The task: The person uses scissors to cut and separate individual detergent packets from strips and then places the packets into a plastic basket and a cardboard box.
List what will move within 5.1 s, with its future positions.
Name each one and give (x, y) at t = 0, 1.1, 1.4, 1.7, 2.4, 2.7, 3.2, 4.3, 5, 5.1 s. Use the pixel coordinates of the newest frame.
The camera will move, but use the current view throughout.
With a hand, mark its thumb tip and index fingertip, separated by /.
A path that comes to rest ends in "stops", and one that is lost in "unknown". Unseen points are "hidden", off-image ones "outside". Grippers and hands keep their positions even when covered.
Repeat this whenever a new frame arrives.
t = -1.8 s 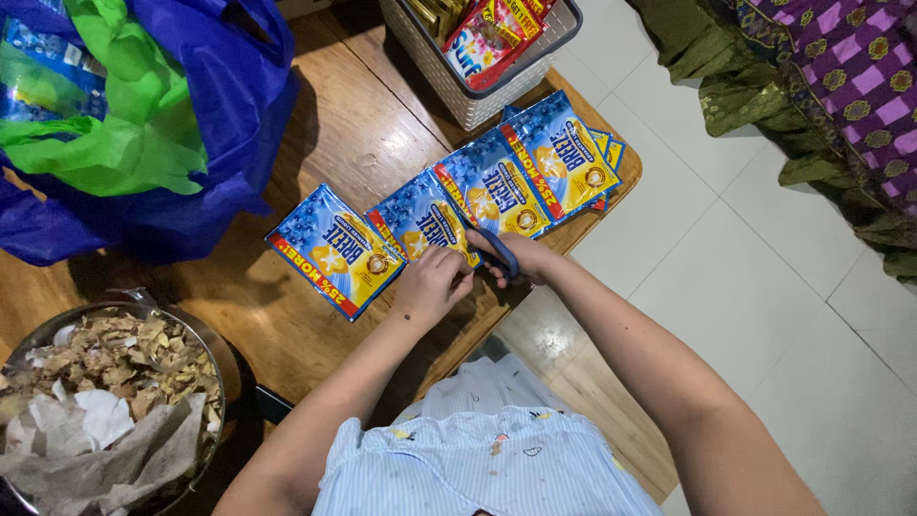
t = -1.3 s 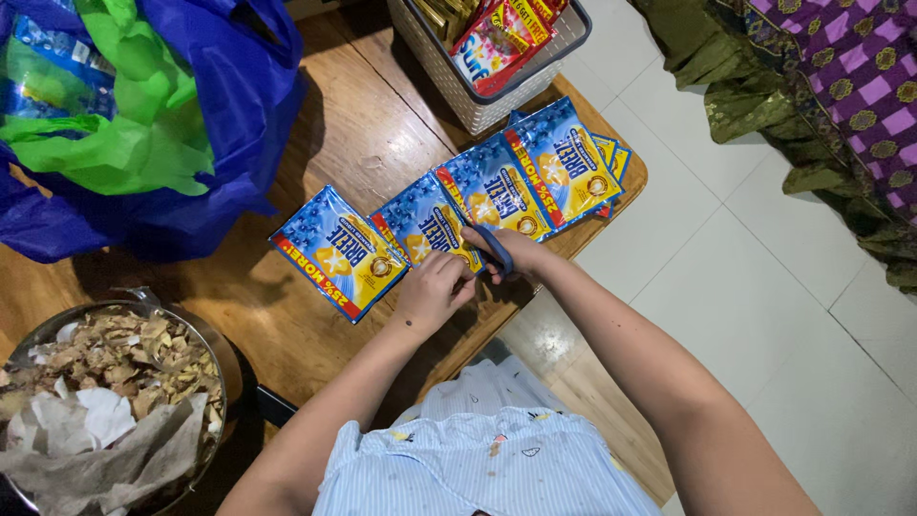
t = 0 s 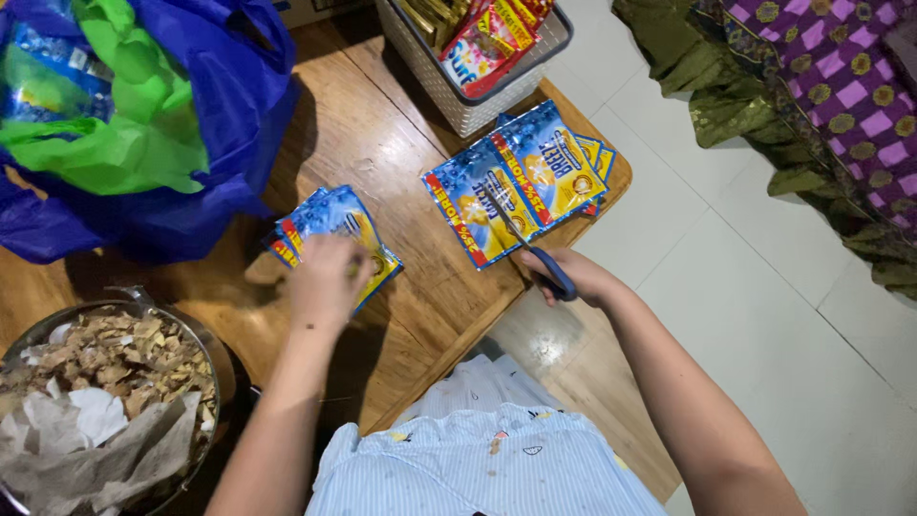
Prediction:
blue-handled scissors: (533, 255) (596, 288) (559, 307) (535, 310) (515, 306) (510, 299) (505, 304) (490, 281) (500, 283) (499, 279)
blue and yellow Breeze packet: (481, 205) (497, 224) (453, 249) (428, 233) (421, 230) (419, 230) (420, 231) (411, 239) (438, 254) (439, 253)
blue and yellow Breeze packet: (547, 162) (558, 174) (520, 199) (493, 207) (493, 207) (493, 207) (493, 207) (493, 207) (480, 213) (482, 213)
left hand: (368, 259)/(361, 254) (491, 175)/(475, 159) (444, 186)/(445, 158) (466, 264)/(460, 258) (465, 273)/(460, 266) (464, 273)/(459, 266) (464, 278)/(459, 272) (462, 290)/(458, 281) (416, 208)/(445, 179) (420, 215)/(454, 183)
right hand: (523, 255)/(541, 285) (584, 288)/(599, 316) (552, 312)/(572, 339) (524, 310)/(545, 338) (505, 301)/(522, 335) (498, 293)/(515, 329) (495, 303)/(510, 334) (478, 272)/(500, 307) (494, 297)/(506, 312) (493, 292)/(506, 308)

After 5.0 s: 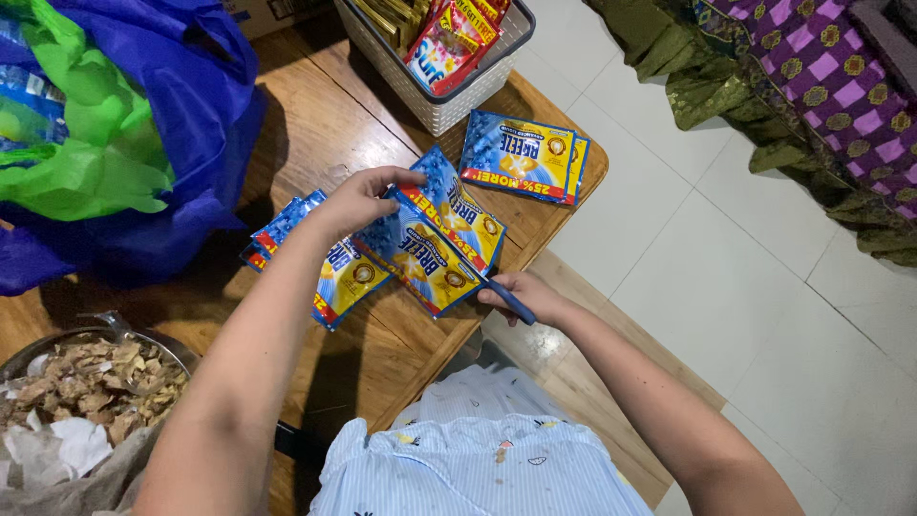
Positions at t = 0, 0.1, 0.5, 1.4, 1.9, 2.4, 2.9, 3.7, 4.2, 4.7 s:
blue-handled scissors: (484, 281) (483, 277) (483, 279) (478, 275) (480, 275) (474, 272) (463, 270) (445, 266) (436, 268) (508, 226)
blue and yellow Breeze packet: (420, 257) (420, 256) (423, 256) (427, 259) (428, 259) (426, 266) (418, 266) (410, 274) (414, 287) (371, 303)
blue and yellow Breeze packet: (458, 212) (460, 213) (456, 208) (434, 202) (433, 199) (435, 193) (431, 201) (434, 213) (446, 224) (430, 219)
left hand: (394, 212)/(421, 180) (398, 219)/(430, 183) (398, 223)/(430, 178) (400, 236)/(432, 181) (400, 232)/(432, 176) (404, 237)/(436, 181) (399, 242)/(433, 188) (397, 247)/(426, 194) (395, 258)/(418, 202) (364, 269)/(365, 208)
right hand: (479, 296)/(493, 309) (478, 290)/(492, 305) (479, 293)/(488, 306) (476, 284)/(495, 297) (479, 285)/(498, 298) (476, 282)/(492, 297) (468, 281)/(487, 298) (458, 279)/(477, 298) (453, 277)/(473, 297) (514, 235)/(533, 225)

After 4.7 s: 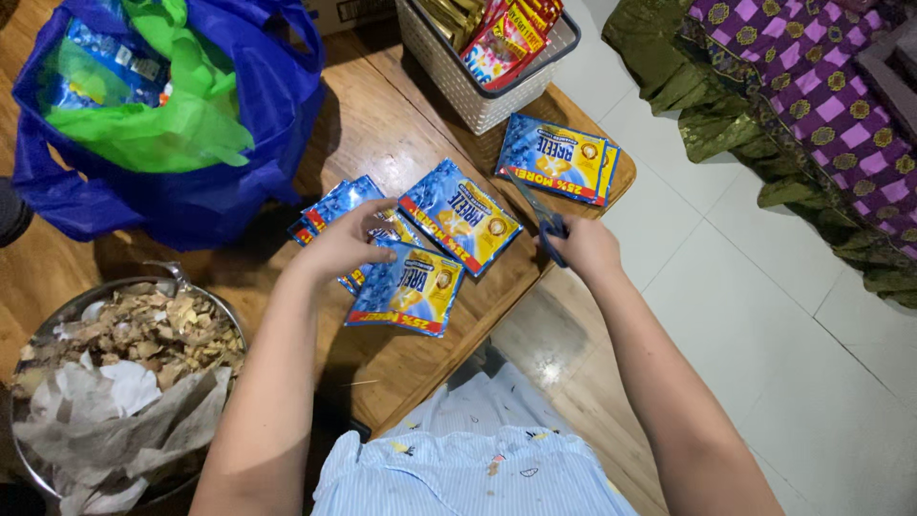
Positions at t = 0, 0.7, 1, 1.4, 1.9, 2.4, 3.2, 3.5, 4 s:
blue-handled scissors: (546, 222) (525, 213) (561, 221) (561, 221) (561, 221) (561, 221) (517, 215) (551, 184) (560, 198)
blue and yellow Breeze packet: (405, 288) (467, 227) (481, 212) (481, 212) (481, 212) (481, 212) hidden hidden hidden
stack of Breeze packets: (557, 161) (557, 161) (557, 161) (587, 158) (614, 163) (514, 188) (436, 214) (437, 215) (431, 223)
left hand: (394, 260)/(400, 201) (459, 168)/(466, 145) (445, 136)/(445, 137) (506, 180)/(496, 170) (526, 192)/(512, 180) (453, 207)/(461, 199) (408, 235)/(400, 222) (421, 255)/(421, 250) (418, 245)/(420, 240)
right hand: (539, 240)/(558, 232) (534, 242)/(542, 216) (580, 198)/(588, 193) (607, 192)/(627, 195) (601, 197)/(600, 187) (486, 230)/(489, 212) (524, 242)/(526, 216) (549, 206)/(559, 183) (465, 228)/(478, 214)

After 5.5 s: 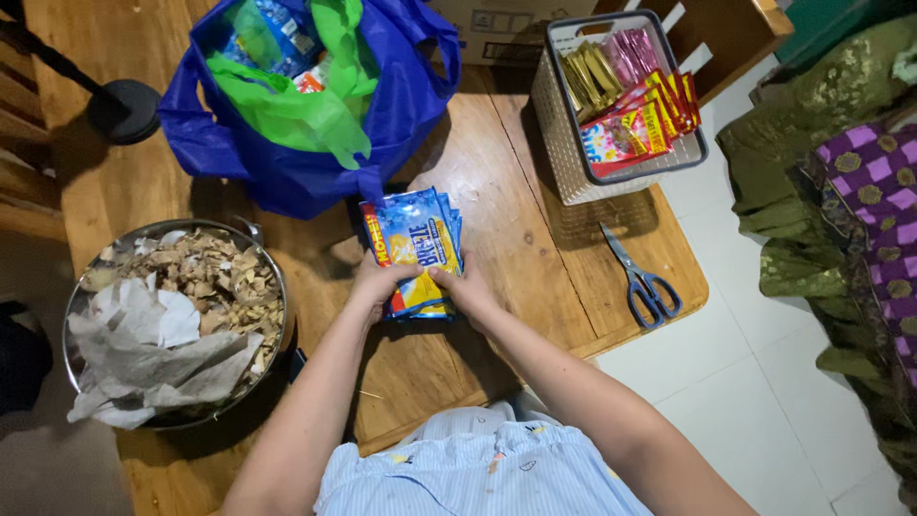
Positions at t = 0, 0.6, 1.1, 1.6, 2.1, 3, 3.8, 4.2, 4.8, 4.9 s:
stack of Breeze packets: (414, 249) (542, 264) (540, 279) (527, 260) (556, 137) outside outside outside outside outside
left hand: (419, 270)/(411, 246) (534, 267)/(550, 258) (510, 294)/(484, 197) (504, 272)/(479, 214) (525, 131)/(519, 83) outside outside outside outside outside
right hand: (433, 270)/(452, 249) (552, 294)/(578, 239) (563, 298)/(579, 274) (544, 287)/(557, 264) (586, 147)/(591, 117) outside outside outside outside outside

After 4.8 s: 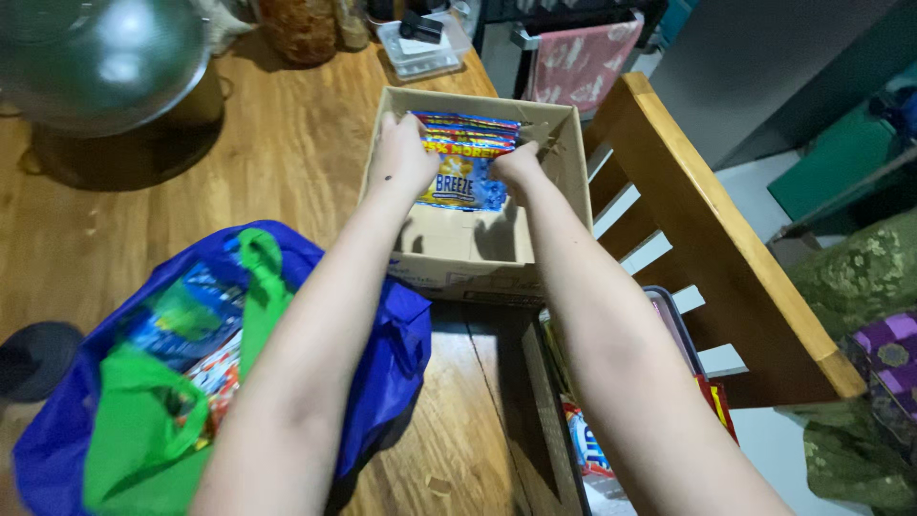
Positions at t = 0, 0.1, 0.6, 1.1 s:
green bag: (186, 401) (186, 401) (270, 366) (283, 360)
blue tote bag: (236, 380) (236, 380) (236, 380) (295, 363)
left hand: (431, 153)/(420, 129) (408, 144)/(407, 145) (240, 255)/(240, 253) (205, 412)/(194, 383)
right hand: (491, 171)/(520, 146) (489, 164)/(522, 134) (290, 260)/(251, 250) (341, 382)/(319, 359)

